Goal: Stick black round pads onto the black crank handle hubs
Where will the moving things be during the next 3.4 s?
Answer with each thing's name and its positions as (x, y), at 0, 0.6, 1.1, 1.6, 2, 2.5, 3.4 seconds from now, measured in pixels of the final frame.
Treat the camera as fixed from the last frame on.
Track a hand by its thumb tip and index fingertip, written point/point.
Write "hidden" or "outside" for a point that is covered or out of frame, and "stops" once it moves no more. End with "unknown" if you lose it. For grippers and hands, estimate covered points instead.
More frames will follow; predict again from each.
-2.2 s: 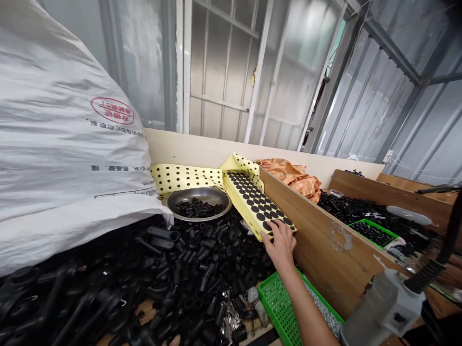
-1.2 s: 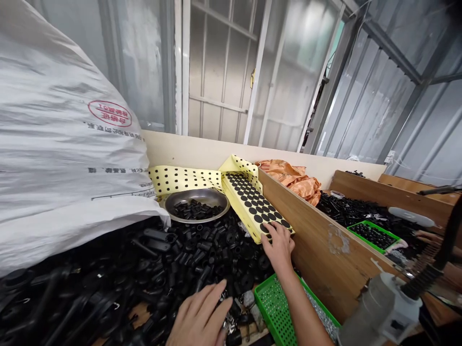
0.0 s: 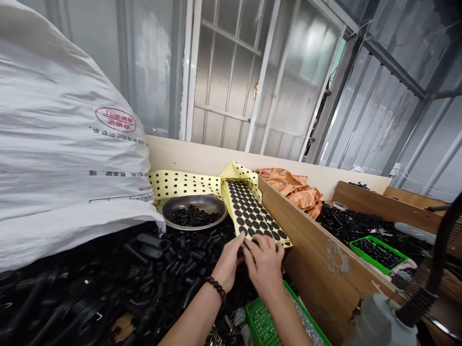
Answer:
yellow sheet of black round pads: (251, 211) (196, 308) (182, 329) (173, 344) outside outside outside
left hand: (245, 236)/(253, 239) outside outside outside unknown
right hand: (248, 249)/(243, 242) outside/(235, 319) outside/(221, 338) outside/(216, 343) (207, 335)/(210, 305) (233, 325)/(237, 295) (231, 326)/(235, 294)

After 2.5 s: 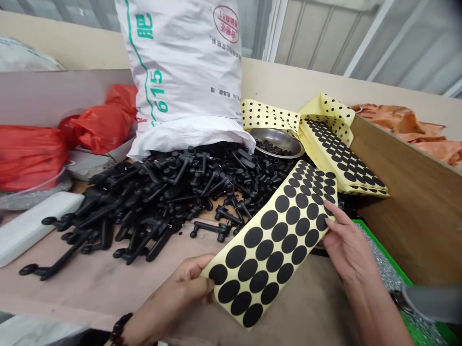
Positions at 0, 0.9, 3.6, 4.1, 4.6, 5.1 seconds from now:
yellow sheet of black round pads: (280, 233) (275, 234) hidden (344, 242) (316, 237) (312, 240)
grey electric screwdriver: (437, 304) (437, 304) outside outside hidden hidden
left hand: (221, 287)/(231, 283) (205, 291)/(221, 267) outside (327, 257)/(337, 247) (236, 314)/(250, 307) (232, 316)/(250, 303)

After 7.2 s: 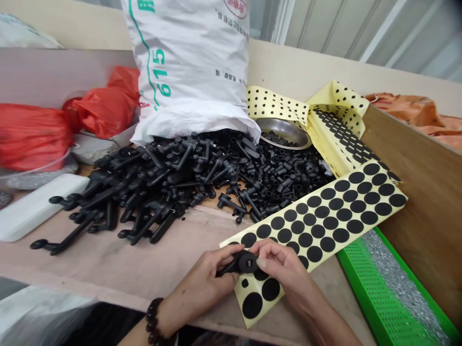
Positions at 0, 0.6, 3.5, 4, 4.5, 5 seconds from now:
black crank handle: (231, 205) (231, 205) (231, 205) (231, 205) (231, 205) (215, 207)
left hand: (240, 277)/(248, 249) (241, 275)/(249, 251) (247, 220)/(251, 216) (243, 311)/(252, 310) (230, 251)/(245, 246) (224, 213)/(224, 213)

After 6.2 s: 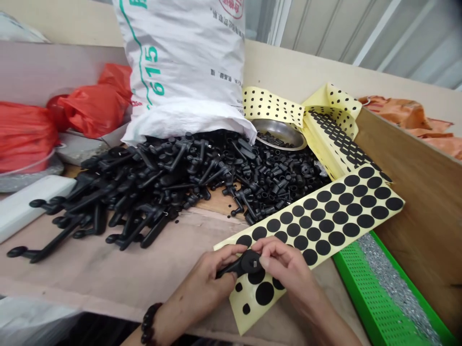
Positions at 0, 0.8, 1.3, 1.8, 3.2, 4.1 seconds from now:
black crank handle: (235, 266) (235, 262) (202, 302) hidden hidden hidden
black round pad: (250, 261) (245, 264) (206, 302) hidden hidden hidden
black round pad: (256, 275) hidden hidden hidden (255, 272) (244, 269)
left hand: (240, 275)/(252, 252) (245, 266)/(245, 261) (206, 308)/(212, 296) unknown
right hand: (261, 259)/(265, 266) (260, 259)/(252, 269) (218, 304)/(200, 293) (246, 266)/(240, 269) (239, 277)/(243, 283) (253, 265)/(257, 273)

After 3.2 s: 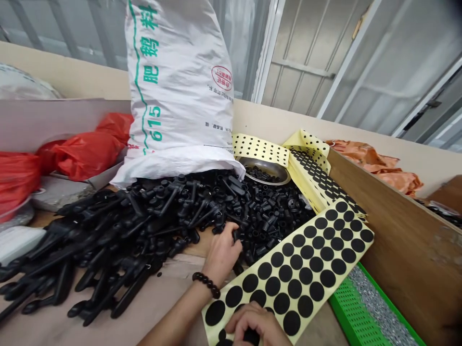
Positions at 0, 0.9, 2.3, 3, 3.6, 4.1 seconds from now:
black crank handle: hidden hidden (210, 338) (220, 312) (203, 333) hidden
black round pad: (250, 336) (237, 335) (234, 311) (233, 310) (215, 330) hidden
left hand: (237, 242)/(239, 230) (222, 268)/(237, 253) (222, 313)/(239, 291) (232, 315)/(238, 295) (208, 340)/(218, 314) unknown
right hand: outside (248, 329)/(253, 338) (244, 308)/(249, 316) (240, 311)/(243, 321) (221, 322)/(212, 315) (231, 311)/(224, 314)

